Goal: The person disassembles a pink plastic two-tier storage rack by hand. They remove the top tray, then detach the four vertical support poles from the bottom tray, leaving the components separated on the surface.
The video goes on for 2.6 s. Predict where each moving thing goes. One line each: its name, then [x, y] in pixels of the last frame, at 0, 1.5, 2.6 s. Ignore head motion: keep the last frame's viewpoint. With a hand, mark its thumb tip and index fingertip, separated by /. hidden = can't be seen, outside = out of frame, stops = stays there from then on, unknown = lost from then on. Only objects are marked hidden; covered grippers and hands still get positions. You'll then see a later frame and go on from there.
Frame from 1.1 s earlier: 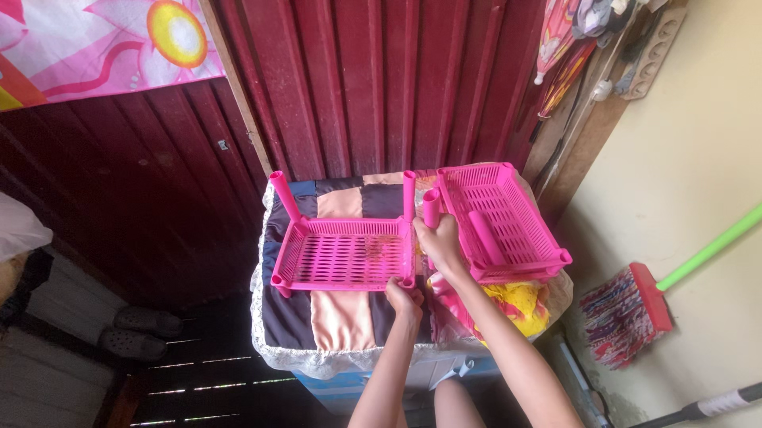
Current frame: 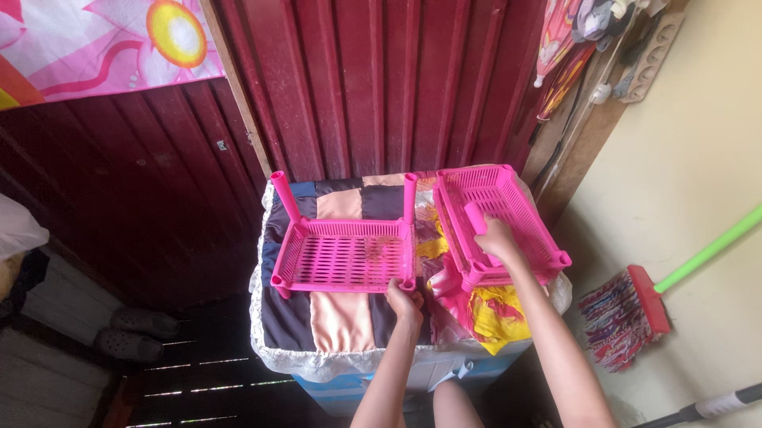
pink plastic rack tray: [345, 257] [349, 262] [326, 294]
pink support pole: [479, 225] [491, 237] [491, 237]
pink support pole: [410, 199] [414, 201] [401, 267]
left hand: [398, 279]/[400, 284] [399, 285]/[405, 291] [393, 309]/[400, 298]
right hand: [477, 236]/[485, 210] [404, 205]/[419, 188] [388, 257]/[394, 276]

